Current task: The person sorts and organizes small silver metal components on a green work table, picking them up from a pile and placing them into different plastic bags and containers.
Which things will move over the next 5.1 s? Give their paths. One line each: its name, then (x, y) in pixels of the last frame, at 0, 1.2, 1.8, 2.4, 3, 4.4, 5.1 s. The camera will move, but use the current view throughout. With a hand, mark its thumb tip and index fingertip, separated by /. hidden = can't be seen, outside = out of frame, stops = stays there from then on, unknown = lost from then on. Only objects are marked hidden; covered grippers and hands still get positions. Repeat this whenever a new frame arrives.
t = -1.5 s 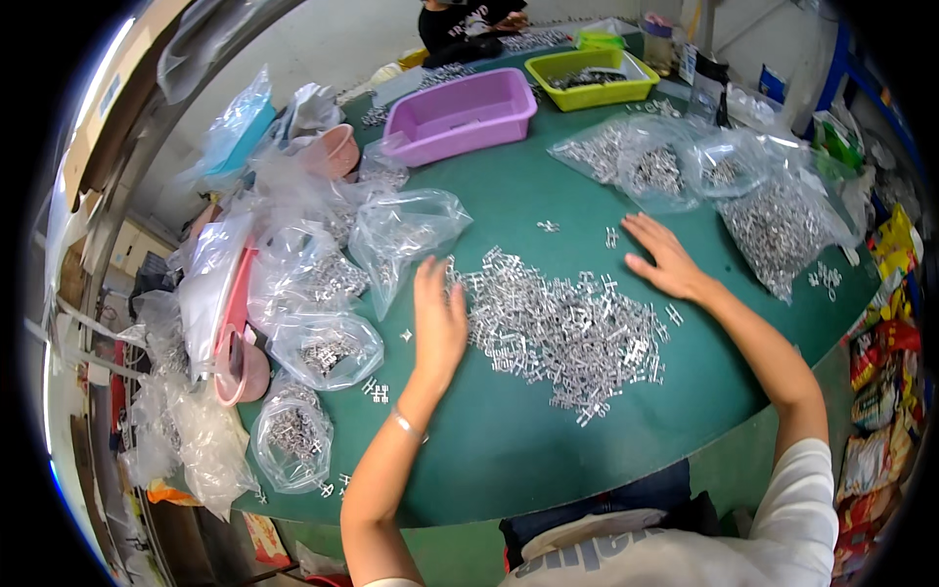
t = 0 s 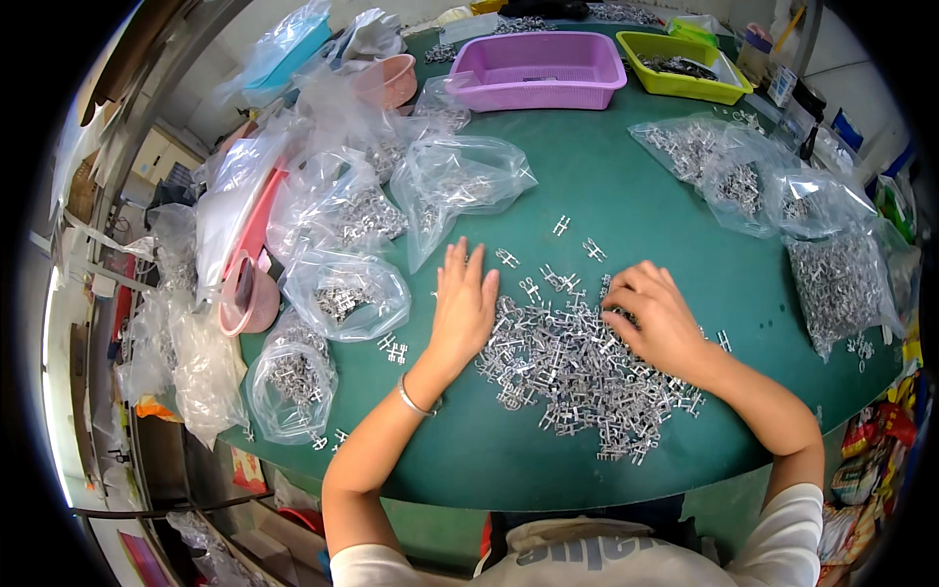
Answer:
small handful of silver metal parts: hidden (637, 353) (684, 361) (692, 351) (700, 340) (703, 355) (666, 353)
left hand: (494, 278)/(482, 252) (529, 377)/(538, 350) (575, 390)/(588, 356) (540, 404)/(561, 372) (511, 352)/(502, 310) (507, 336)/(502, 309) (532, 382)/(541, 358)
right hand: (612, 316)/(613, 308) (644, 348)/(648, 343) (659, 344)/(652, 342) (650, 334)/(659, 331) (701, 306)/(681, 315) (682, 323)/(677, 335) (660, 307)/(642, 334)

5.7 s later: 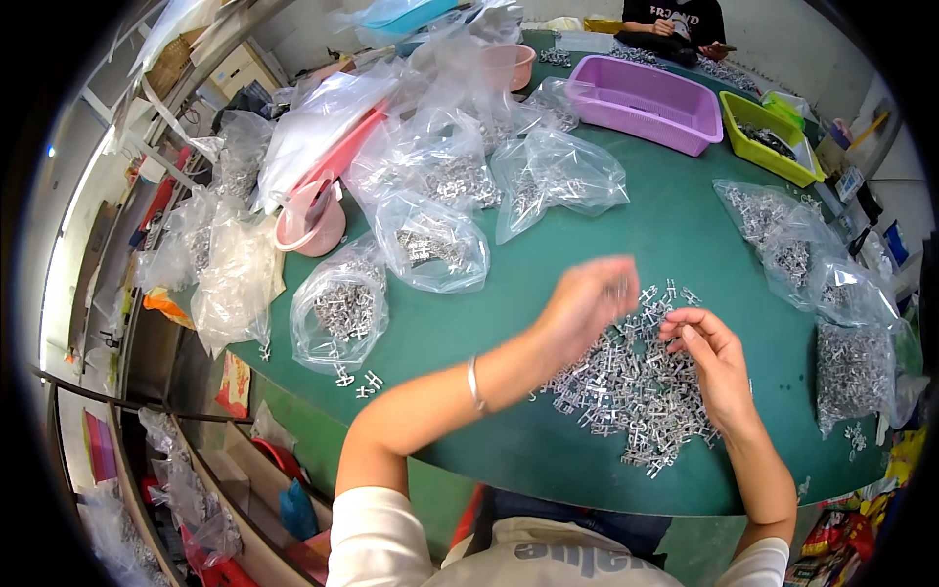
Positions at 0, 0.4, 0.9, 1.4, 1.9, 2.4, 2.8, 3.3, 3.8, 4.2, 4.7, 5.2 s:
clear plastic bag with a few metal parts: (555, 176) (555, 176) (542, 169) (569, 192) (555, 190) stops
small handful of silver metal parts: (622, 293) (634, 200) hidden hidden hidden hidden hidden hidden hidden hidden hidden hidden
small handful of silver metal parts: hidden hidden hidden hidden hidden hidden hidden (606, 506) (597, 502) (595, 489) (611, 486) (611, 470)
left hand: (619, 267)/(633, 264) (623, 194)/(650, 176) (606, 139)/(606, 131) (567, 178)/(574, 162) (589, 416)/(618, 387) (570, 440)/(582, 414) (597, 519)/(612, 494) (602, 484)/(628, 492) (599, 478)/(625, 472) (588, 458)/(630, 459) (596, 460)/(640, 462) (603, 461)/(630, 453)
right hand: (683, 330)/(665, 322) (681, 340)/(668, 332) (676, 344)/(664, 336) (694, 355)/(688, 338) (677, 430)/(681, 408) (687, 428)/(695, 416) (660, 425)/(673, 405) (652, 471)/(667, 455) (674, 454)/(680, 450) (671, 445)/(677, 445) (639, 482)/(645, 483) (658, 468)/(661, 466)

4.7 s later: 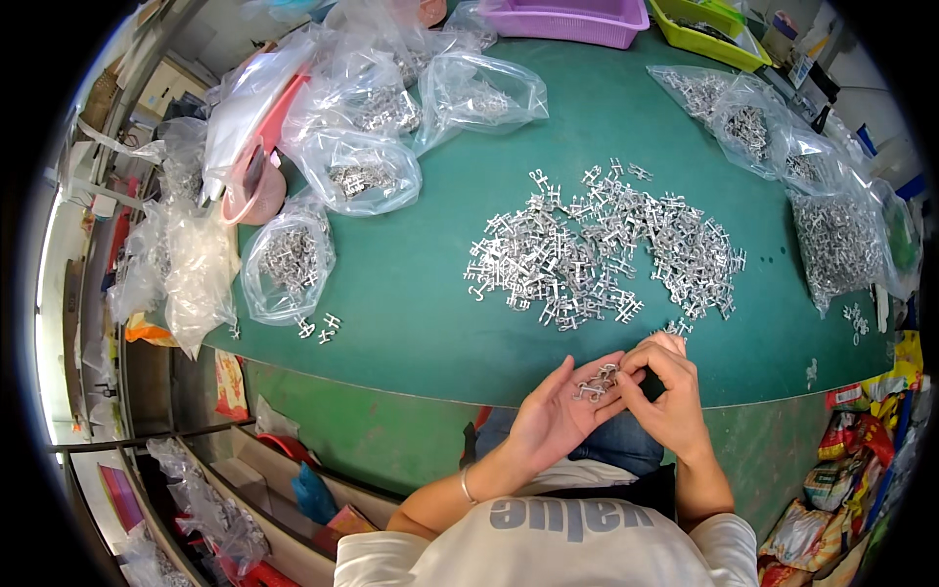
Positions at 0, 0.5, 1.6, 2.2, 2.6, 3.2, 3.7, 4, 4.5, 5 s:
small handful of silver metal parts: (596, 383) (591, 365) hidden hidden hidden (587, 295) (566, 253) stops
left hand: (572, 355)/(622, 353) (579, 354)/(610, 343) (583, 295)/(601, 278) (583, 254)/(584, 245) (615, 273)/(620, 261) (617, 255)/(637, 274) (548, 190)/(601, 202) (543, 188)/(600, 200) (546, 189)/(599, 203) (554, 196)/(600, 206)
right hand: (626, 373)/(632, 373) (643, 356)/(646, 352) (669, 331)/(682, 304) (640, 249)/(640, 239) (694, 195)/(688, 195) (644, 240)/(645, 216) (640, 252)/(641, 231) (639, 255)/(642, 233) (644, 239)/(645, 226) (663, 217)/(663, 213)

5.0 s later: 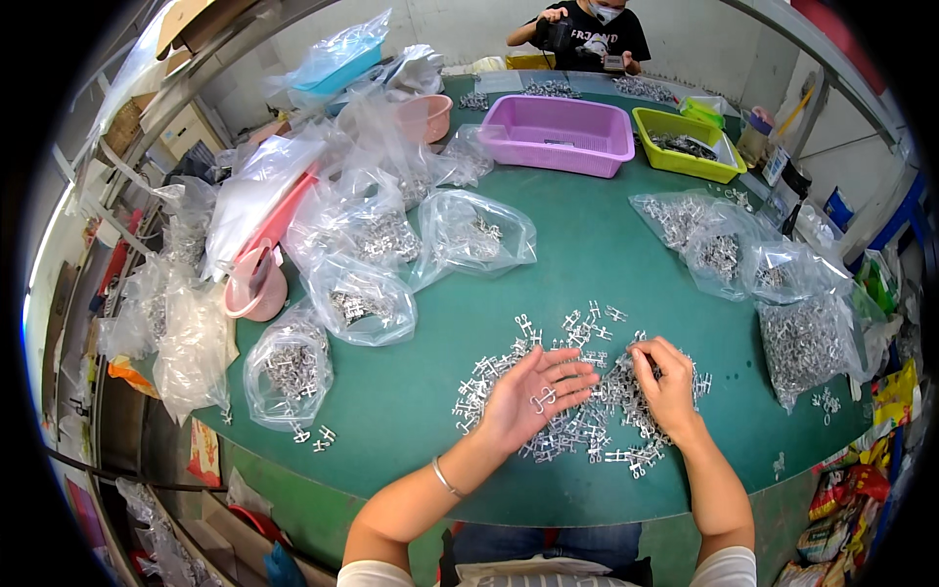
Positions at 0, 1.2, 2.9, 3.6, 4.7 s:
tangled cluster of silver metal parts: (646, 360) (586, 378) (587, 382) (593, 379) (596, 381)
left hand: (537, 345)/(578, 351) (588, 400)/(582, 369) (573, 378)/(580, 370) (571, 383)/(577, 374) (585, 394)/(586, 375)
right hand: (634, 355)/(634, 352) (605, 381)/(597, 364) (602, 394)/(590, 372) (614, 377)/(603, 361) (613, 372)/(605, 378)

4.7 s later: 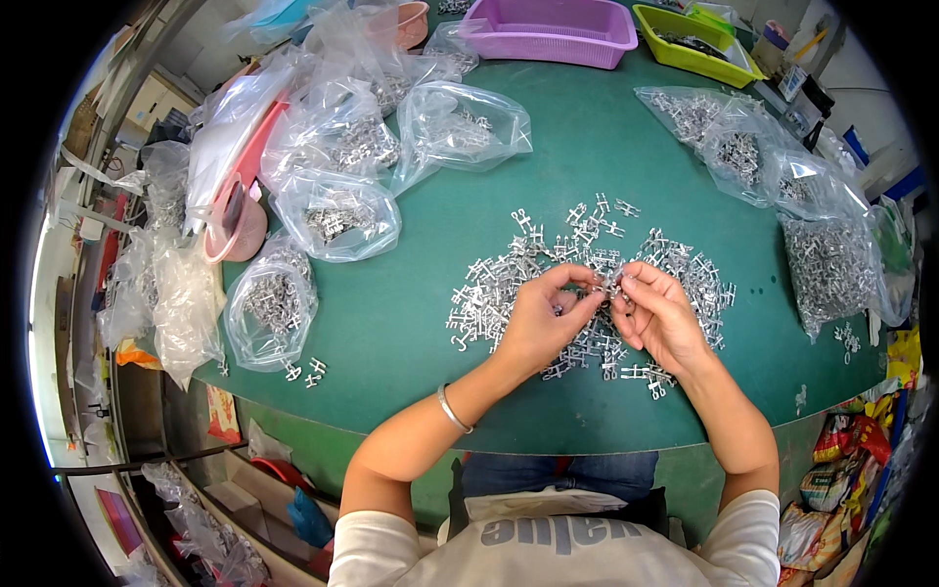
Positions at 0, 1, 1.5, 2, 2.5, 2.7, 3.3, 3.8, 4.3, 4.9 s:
tangled cluster of silver metal parts: (609, 285) (602, 301) (634, 318) (651, 247) (628, 232) (634, 232) (658, 232) (619, 222) (642, 242) (673, 270)
left hand: (597, 300)/(597, 278) (585, 279)/(587, 270) (599, 303)/(605, 283) (533, 237)/(539, 226) (523, 229)/(528, 218) (526, 228)/(533, 219) (532, 227)/(539, 218) (522, 222)/(529, 214) (512, 217)/(518, 208) (534, 224)/(539, 219)
right hand: (629, 274)/(619, 281) (624, 300)/(613, 319) (637, 274)/(606, 285) (629, 245)/(615, 241) (606, 238)/(604, 229) (603, 240)/(600, 231) (662, 186)/(635, 192) (583, 236)/(585, 223) (581, 249)/(584, 228) (652, 239)/(642, 233)

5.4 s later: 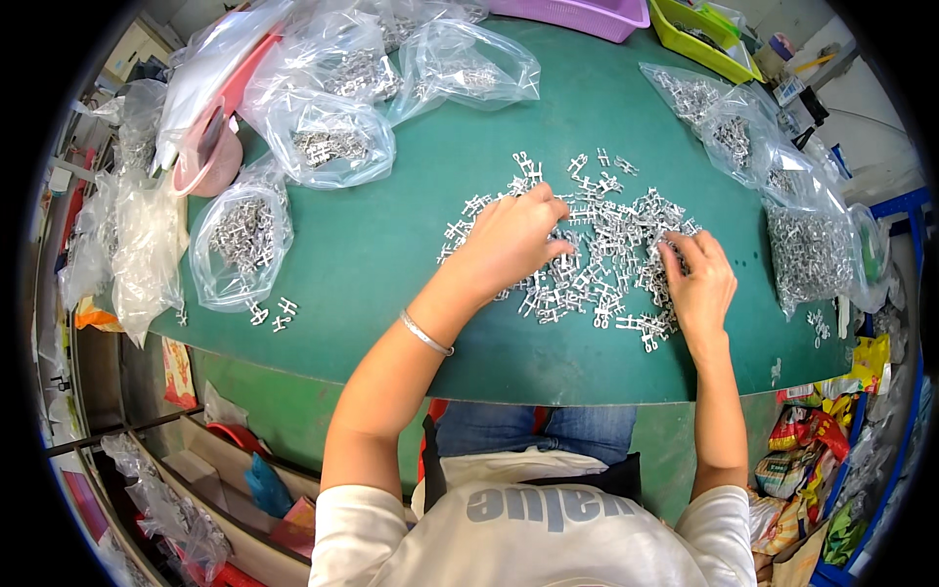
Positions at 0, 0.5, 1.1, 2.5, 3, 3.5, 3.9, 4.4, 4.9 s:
small handful of silver metal parts: hidden hidden hidden (584, 296) (579, 289) (567, 281) hidden hidden hidden
tangled cluster of silver metal parts: hidden hidden hidden (721, 263) (726, 284) (730, 304) (734, 310) (736, 297) hidden
left hand: (565, 248)/(560, 221) (566, 233)/(560, 202) (571, 231)/(565, 203) (596, 217)/(640, 250) (602, 221)/(636, 248) (597, 235)/(618, 240) (600, 253)/(610, 262) (627, 314)/(632, 314) (645, 338)/(650, 337)
right hand: (665, 245)/(671, 238) (625, 269)/(626, 261) (627, 205)/(630, 197) (693, 250)/(701, 235) (706, 255)/(698, 253) (722, 273)/(715, 272) (719, 295)/(722, 288) (720, 278)/(719, 282) (713, 287)/(707, 296)

